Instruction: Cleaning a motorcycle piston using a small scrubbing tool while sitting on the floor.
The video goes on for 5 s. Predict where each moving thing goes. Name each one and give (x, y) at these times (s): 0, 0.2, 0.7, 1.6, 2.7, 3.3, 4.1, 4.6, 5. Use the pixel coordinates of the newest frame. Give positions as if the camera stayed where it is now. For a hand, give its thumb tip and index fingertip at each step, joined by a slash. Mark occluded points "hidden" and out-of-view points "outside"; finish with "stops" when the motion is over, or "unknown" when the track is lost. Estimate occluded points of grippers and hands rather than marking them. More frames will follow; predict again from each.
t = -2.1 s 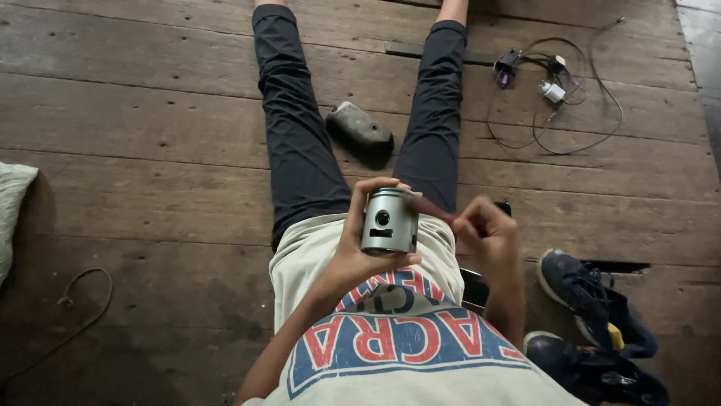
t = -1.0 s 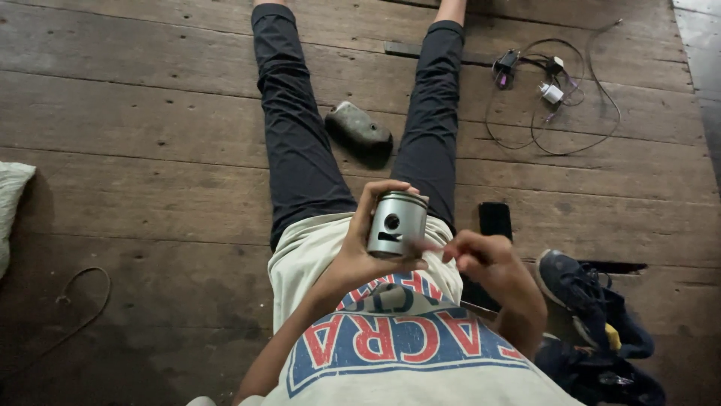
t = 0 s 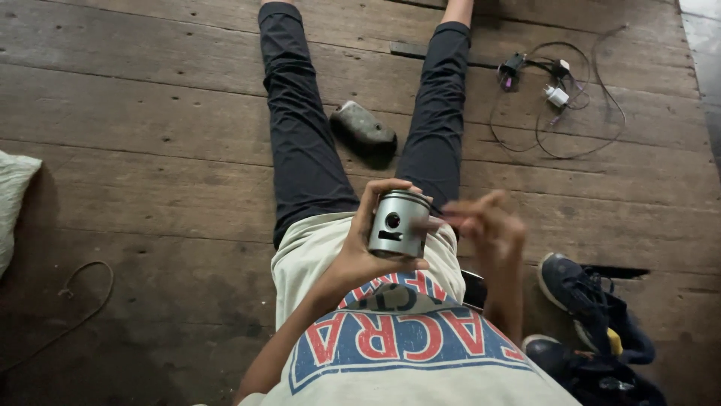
red toothbrush: (453, 221) (454, 220) (471, 209) (461, 240) (467, 209) (445, 231) (467, 200) (447, 233) (451, 226)
right hand: (465, 228)/(449, 211) (455, 222)/(458, 212) (474, 209)/(484, 208) (451, 242)/(470, 231) (473, 216)/(486, 214) (445, 230)/(458, 229) (476, 209)/(490, 212) (443, 234)/(462, 228) (446, 223)/(464, 224)

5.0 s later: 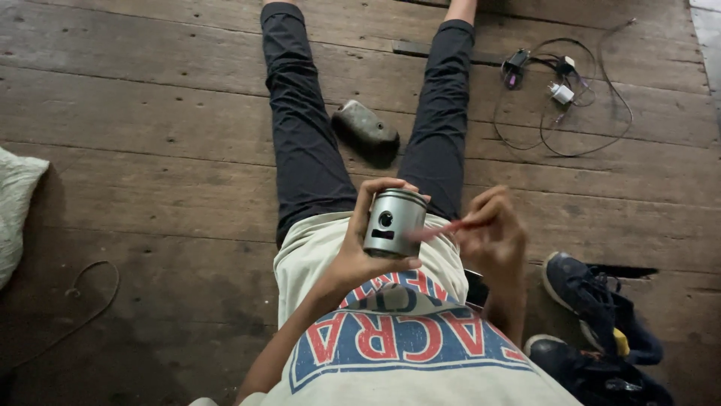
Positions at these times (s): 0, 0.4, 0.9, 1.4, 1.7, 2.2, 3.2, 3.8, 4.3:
red toothbrush: (454, 227) (463, 208) (465, 208) (454, 227) (447, 232) (471, 195) (466, 193) (464, 192) (453, 212)
left hand: (423, 270)/(401, 184) (422, 264)/(400, 181) (423, 266)/(403, 182) (427, 270)/(408, 183) (425, 268)/(405, 180) (421, 263)/(399, 179) (421, 256)/(390, 175) stops
right hand: (449, 224)/(468, 225) (463, 212)/(480, 214) (467, 212)/(484, 220) (462, 228)/(469, 222) (446, 234)/(458, 224) (473, 199)/(491, 201) (468, 199)/(484, 200) (477, 198)/(490, 201) (447, 215)/(470, 212)

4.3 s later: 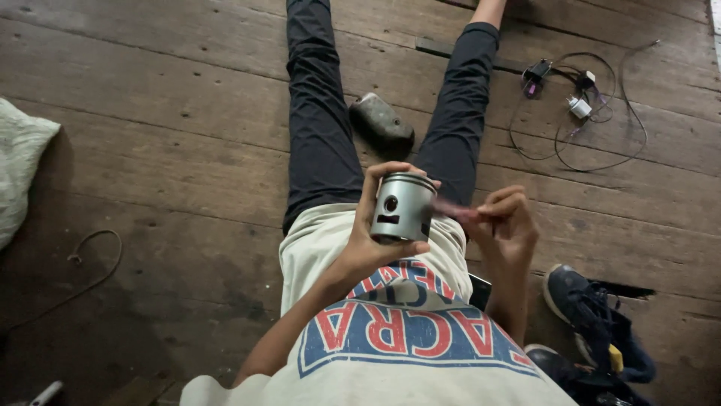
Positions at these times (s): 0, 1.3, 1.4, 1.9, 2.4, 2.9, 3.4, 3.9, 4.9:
red toothbrush: (466, 213) (479, 200) (468, 209) (476, 201) (457, 227) (471, 203) (476, 202) (462, 230) (478, 205)
left hand: (434, 251)/(406, 167) (434, 250)/(406, 171) (435, 246)/(406, 163) (430, 249)/(403, 170) (428, 246)/(402, 166) (434, 246)/(406, 165) (434, 254)/(410, 171) (435, 257)/(417, 170) (440, 261)/(427, 176)
right hand: (461, 216)/(483, 215) (486, 207)/(500, 210) (474, 214)/(492, 213) (485, 208)/(499, 210) (451, 230)/(468, 225) (469, 207)/(487, 208) (481, 207)/(499, 210) (456, 235)/(477, 226) (478, 209)/(497, 208)

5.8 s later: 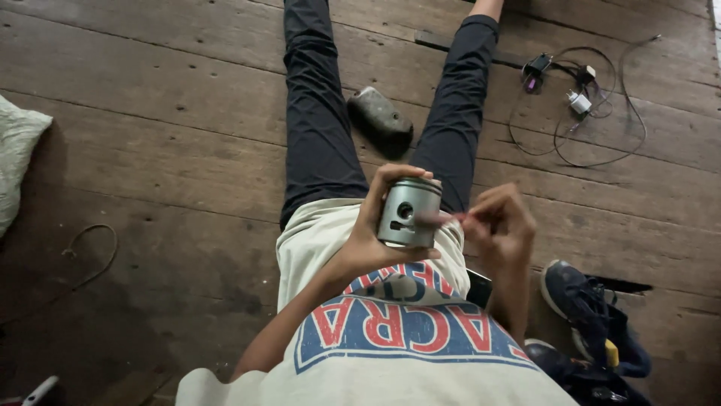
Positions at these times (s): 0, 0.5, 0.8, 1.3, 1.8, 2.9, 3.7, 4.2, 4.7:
silver motorcycle piston: (409, 213) (411, 210) (408, 211) (408, 211) (412, 214) (420, 231) (420, 230) (419, 224) (423, 229)
red toothbrush: (456, 218) (476, 205) (482, 197) (462, 227) (460, 228) (482, 218) (441, 255) (478, 211) (448, 238)
left hand: (440, 260)/(422, 173) (444, 253)/(423, 167) (442, 255)/(421, 167) (436, 255)/(420, 169) (440, 261)/(425, 173) (446, 278)/(430, 196) (442, 277)/(429, 192) (441, 275)/(421, 189) (449, 281)/(431, 193)
right hand: (459, 217)/(472, 214) (480, 209)/(497, 210) (483, 199)/(503, 201) (449, 225)/(467, 219) (469, 231)/(462, 206) (495, 225)/(511, 225) (444, 256)/(461, 247) (480, 218)/(498, 218) (446, 243)/(467, 232)

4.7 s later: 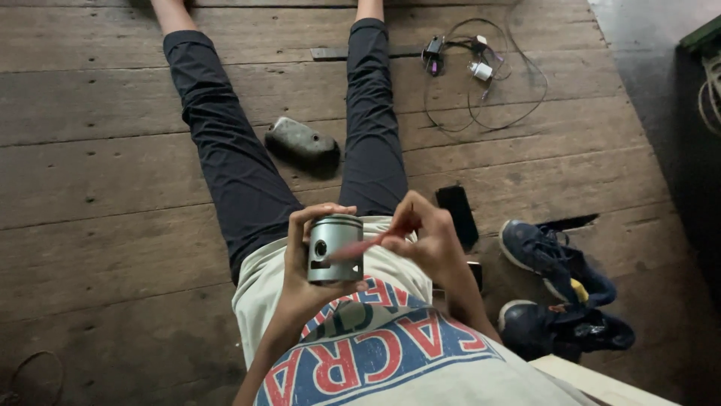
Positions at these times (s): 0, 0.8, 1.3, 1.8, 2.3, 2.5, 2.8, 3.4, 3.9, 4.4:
silver motorcycle piston: (336, 248) (331, 251) (332, 256) (322, 248) (321, 246) (317, 243) (319, 248) (319, 249) (330, 240) (349, 253)
red toothbrush: (375, 240) (385, 222) (377, 257) (382, 214) (373, 237) (375, 222) (378, 229) (478, 190) (479, 208) (497, 180)
left hand: (376, 289)/(332, 211) (370, 287)/(325, 212) (369, 294)/(327, 218) (357, 289)/(313, 211) (352, 286)/(311, 207) (348, 281)/(305, 207) (350, 287)/(306, 211) (321, 293)/(312, 207) (368, 301)/(335, 204) (359, 291)/(351, 242)
right hand: (373, 247)/(392, 228) (391, 226)/(402, 219) (378, 260)/(392, 238) (390, 216)/(403, 209) (379, 234)/(387, 225) (382, 226)/(392, 218) (379, 231)/(392, 222) (468, 197)/(477, 199) (463, 219)/(479, 219) (505, 188)/(496, 191)

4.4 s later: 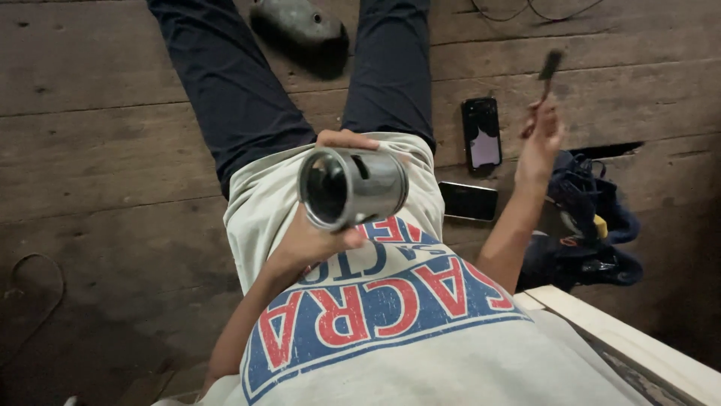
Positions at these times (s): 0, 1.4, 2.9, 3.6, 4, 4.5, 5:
silver motorcycle piston: (353, 188) (352, 150) (342, 137) (336, 133) (337, 134) (339, 137) (349, 146)
red toothbrush: (542, 96) (412, 121) (390, 134) (378, 145) (379, 144) (386, 127) (389, 158)
left hand: (364, 242)/(355, 171) (331, 121)/(359, 129) (314, 123)/(333, 104) (307, 115)/(326, 102) (310, 116)/(329, 105) (312, 117)/(332, 105) (327, 129)/(346, 114)
right hand: (549, 108)/(536, 110) (402, 123)/(429, 122) (397, 133)/(400, 141) (387, 139)/(391, 134) (381, 147)/(387, 141) (394, 133)/(399, 130) (387, 163)/(404, 141)

